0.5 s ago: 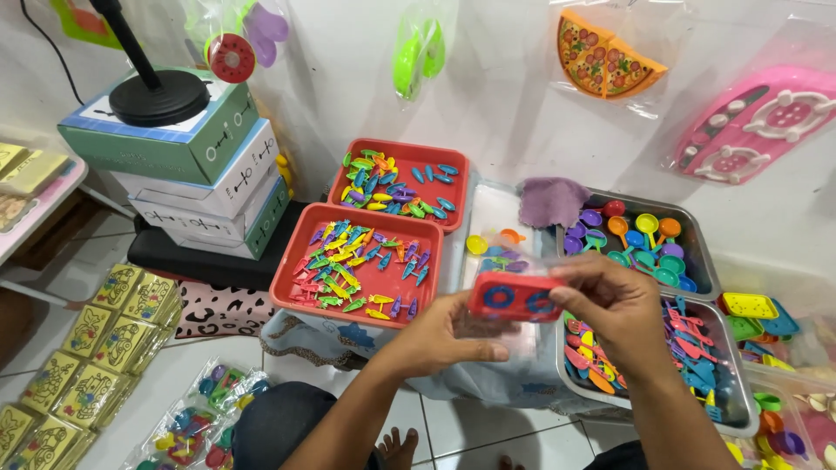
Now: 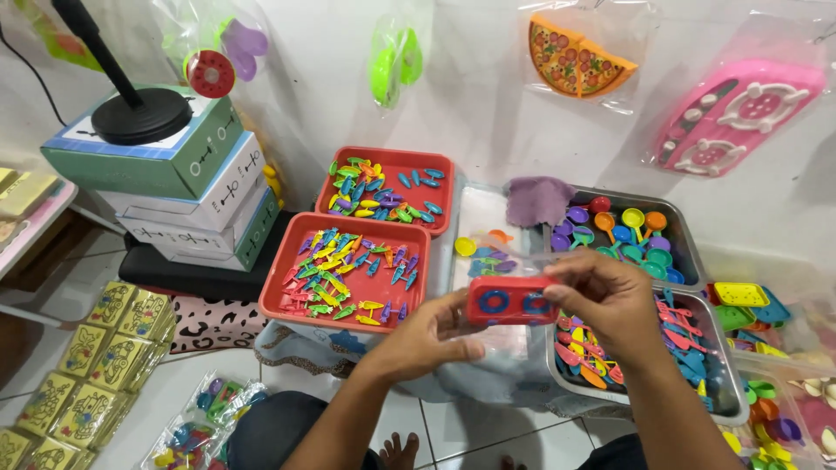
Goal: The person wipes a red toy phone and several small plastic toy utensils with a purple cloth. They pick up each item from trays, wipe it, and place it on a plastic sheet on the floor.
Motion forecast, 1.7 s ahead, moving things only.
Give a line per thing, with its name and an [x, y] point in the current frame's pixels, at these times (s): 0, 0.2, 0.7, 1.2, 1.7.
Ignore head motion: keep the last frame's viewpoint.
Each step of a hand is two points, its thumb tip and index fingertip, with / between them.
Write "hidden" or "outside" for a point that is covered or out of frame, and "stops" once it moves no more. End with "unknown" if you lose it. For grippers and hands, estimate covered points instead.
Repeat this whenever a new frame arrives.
red toy with two blue rings: [512, 302] [493, 298] [501, 320] [504, 306] [501, 321]
clear plastic bag: [499, 320] [483, 335] [483, 359] [487, 350] [494, 337]
left hand: [489, 361]/[497, 308] [482, 319]/[475, 320] [489, 328]/[494, 319] [490, 332]/[495, 316] [494, 334]/[498, 320]
right hand: [545, 292]/[547, 270] [521, 309]/[519, 272] [523, 309]/[516, 286] [531, 295]/[527, 281] [527, 305]/[525, 292]

